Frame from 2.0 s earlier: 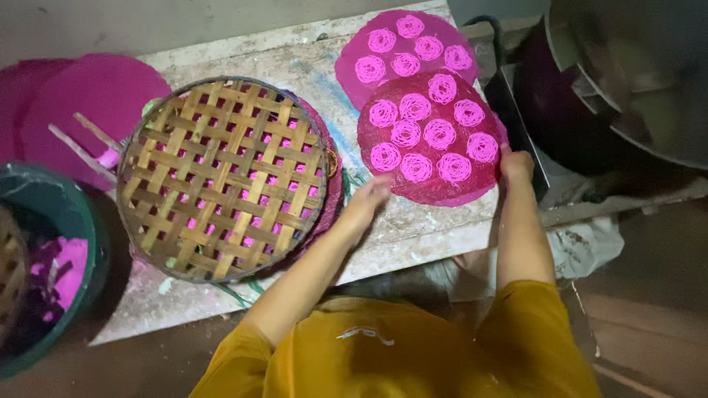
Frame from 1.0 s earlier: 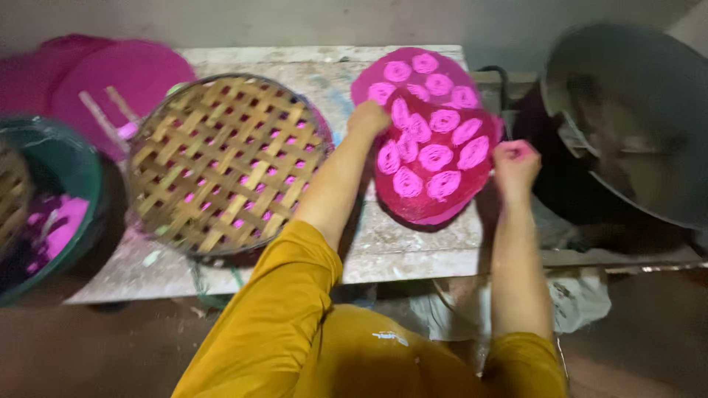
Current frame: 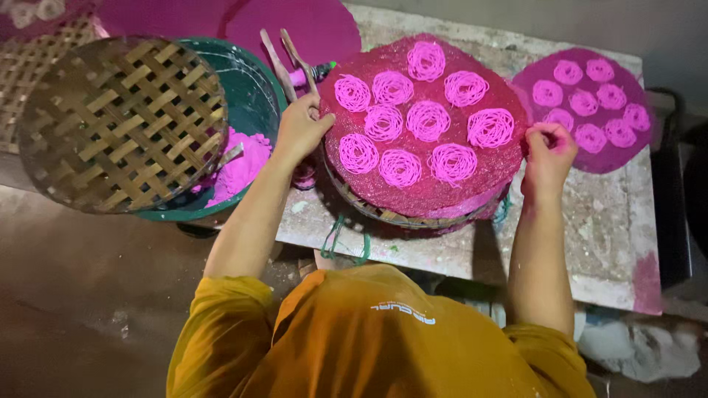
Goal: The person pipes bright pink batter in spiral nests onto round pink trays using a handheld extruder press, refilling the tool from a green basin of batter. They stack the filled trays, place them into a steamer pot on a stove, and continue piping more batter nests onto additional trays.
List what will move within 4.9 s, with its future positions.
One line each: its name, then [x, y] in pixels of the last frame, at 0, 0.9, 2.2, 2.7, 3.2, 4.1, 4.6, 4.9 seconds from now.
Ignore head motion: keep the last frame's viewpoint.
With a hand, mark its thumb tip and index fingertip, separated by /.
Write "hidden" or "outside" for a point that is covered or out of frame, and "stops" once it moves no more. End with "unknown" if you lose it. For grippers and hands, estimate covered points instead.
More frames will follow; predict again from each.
round woven bamboo tray: [124, 125] [124, 125] [124, 125] [124, 125] [107, 114] [412, 131] [414, 140] [414, 140]
small reddish-brown cup: [303, 177] [301, 181] [507, 85] [497, 83] stops
left hand: [334, 117]/[324, 113] [314, 195]/[295, 158] [344, 153]/[291, 92] [165, 174]/[111, 156] [43, 179]/[22, 182] [313, 126]/[308, 98] [300, 126]/[300, 115] [260, 148]/[256, 132]
right hand: [530, 130]/[532, 129] [475, 142]/[483, 137] [527, 80]/[526, 73] [522, 77]/[523, 70] unknown

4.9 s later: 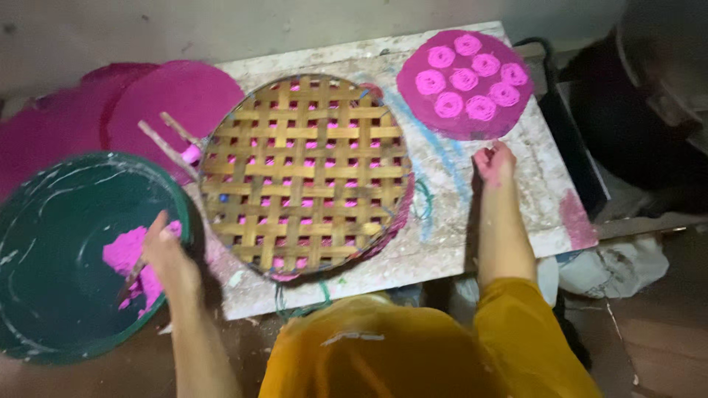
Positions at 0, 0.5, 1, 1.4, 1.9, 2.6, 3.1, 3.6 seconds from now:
pink mesh sheet with nine batter nests: [464, 83] [461, 86] [510, 200] [514, 202] [539, 183] [318, 145] [316, 163] [316, 163]
green lifting string: [302, 301] [302, 301] [302, 301] [302, 301] [302, 301] [302, 301] [302, 301] [287, 299]
left hand: [167, 232]/[163, 216] [226, 306]/[215, 284] [475, 195]/[473, 183] [475, 160]/[460, 154] [491, 135]/[482, 128] [208, 157]/[195, 156] [270, 271]/[249, 260] [263, 273]/[265, 268]
right hand: [493, 123]/[490, 133] [484, 118]/[487, 120] [569, 234]/[567, 231] [588, 229]/[594, 225] [628, 161]/[639, 161] [392, 91]/[397, 88] [420, 117]/[423, 113] [425, 179]/[427, 173]

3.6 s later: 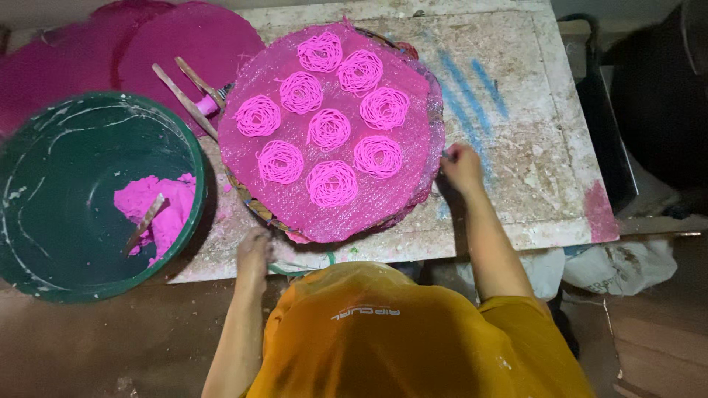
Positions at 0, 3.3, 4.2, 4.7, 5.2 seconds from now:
pink mesh sheet with nine batter nests: [330, 129] outside outside stops
round woven bamboo tray: [252, 206] [616, 86] [589, 60] hidden hidden
green lifting string: [290, 265] outside [602, 23] stops
right hand: [441, 156]/[444, 150] outside outside outside outside

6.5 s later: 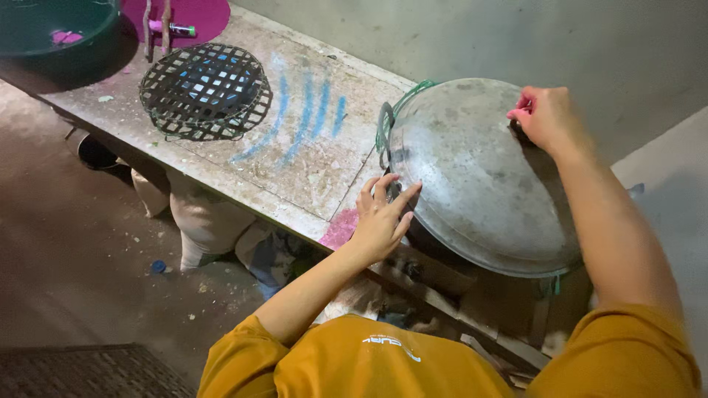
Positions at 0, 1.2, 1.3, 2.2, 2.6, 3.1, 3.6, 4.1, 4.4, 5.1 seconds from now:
black woven rack: [206, 92] [206, 92] [206, 92] [253, 105] [225, 98] [225, 98] [225, 98] [225, 98] [225, 98] hidden
round pink mesh sheet: [177, 17] [177, 17] [177, 17] [177, 17] [177, 17] [187, 24] [193, 0] [242, 10] [251, 108] [256, 110]
left hand: [409, 217]/[419, 186] [139, 286]/[129, 264] [120, 291]/[109, 270] [101, 168]/[105, 156] [73, 86]/[81, 73] outside/[3, 40] [9, 47]/[12, 39] [39, 67]/[43, 58] [165, 119]/[183, 129] [193, 123]/[202, 120]
right hand: [511, 114]/[522, 109] [216, 187]/[217, 182] [193, 176]/[195, 171] [252, 143]/[248, 146] [176, 100]/[172, 106] [214, 36]/[221, 47] [215, 2]/outside outside [281, 101]/[294, 92] [273, 115]/[289, 102]

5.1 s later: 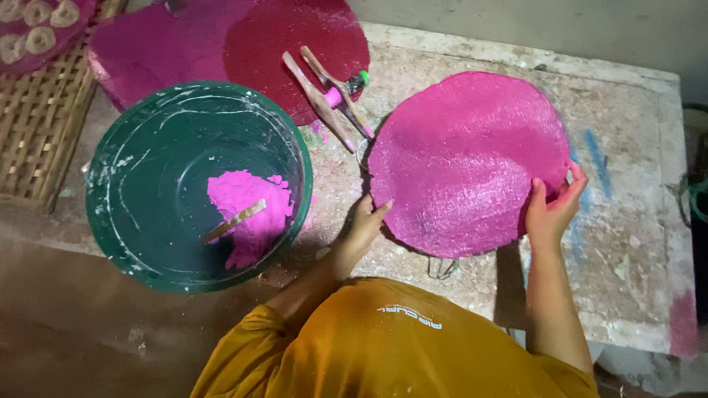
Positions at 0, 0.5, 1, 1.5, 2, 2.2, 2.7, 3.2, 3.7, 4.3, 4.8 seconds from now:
round pink mesh sheet: [469, 164] [454, 166] [442, 164] [457, 175] stops
wooden extruder press: [332, 97] [327, 90] [358, 44] [452, 190] [428, 184] [437, 182] [440, 174] [438, 165] [434, 170] [426, 134] [430, 125]
left hand: [389, 204]/[389, 192] [395, 197]/[389, 189] [392, 190]/[380, 176] [360, 106]/[413, 102] [350, 121]/[369, 134] [356, 121]/[375, 135] [353, 116]/[376, 131] [384, 148]/[412, 166] [357, 117]/[386, 113] [340, 89]/[362, 105] [347, 80]/[371, 91]
right hand: [534, 181]/[570, 163] [331, 142]/[351, 90] [382, 109]/[379, 95] [509, 214]/[472, 224] [459, 207]/[465, 234] [464, 201]/[475, 229] [468, 195]/[476, 217] [465, 188]/[464, 197] [479, 176]/[470, 211] [452, 149]/[460, 164] [458, 141]/[468, 154]

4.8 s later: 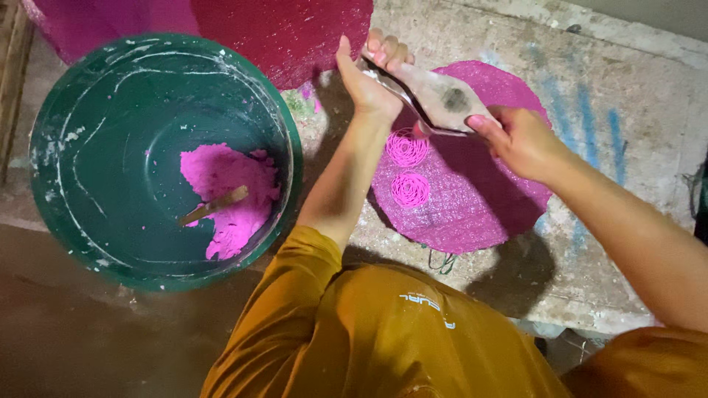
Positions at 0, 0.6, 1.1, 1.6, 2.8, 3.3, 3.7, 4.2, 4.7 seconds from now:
wooden extruder press: [442, 102] [456, 92] [457, 78] [452, 65] [528, 34] [338, 298] [183, 249] [112, 167] [93, 198]
flat wooden spatula: [214, 206] [214, 206] [214, 206] [214, 206] [214, 206] [214, 206] [214, 206] [214, 206] [179, 118]
left hand: [345, 35]/[374, 52] [377, 106]/[380, 92] outside/[386, 19] outside/[384, 22] [425, 85]/[438, 41] [324, 301]/[377, 269] [136, 255]/[156, 212] [147, 197]/[146, 178] [124, 198]/[66, 181]
right hand: [473, 122]/[481, 135] [483, 117]/[479, 131] [489, 94]/[492, 118] [487, 81]/[491, 92] [549, 74]/[532, 92] [429, 321]/[433, 233] [294, 292]/[300, 257] [223, 151]/[191, 125] [245, 164]/[233, 156]

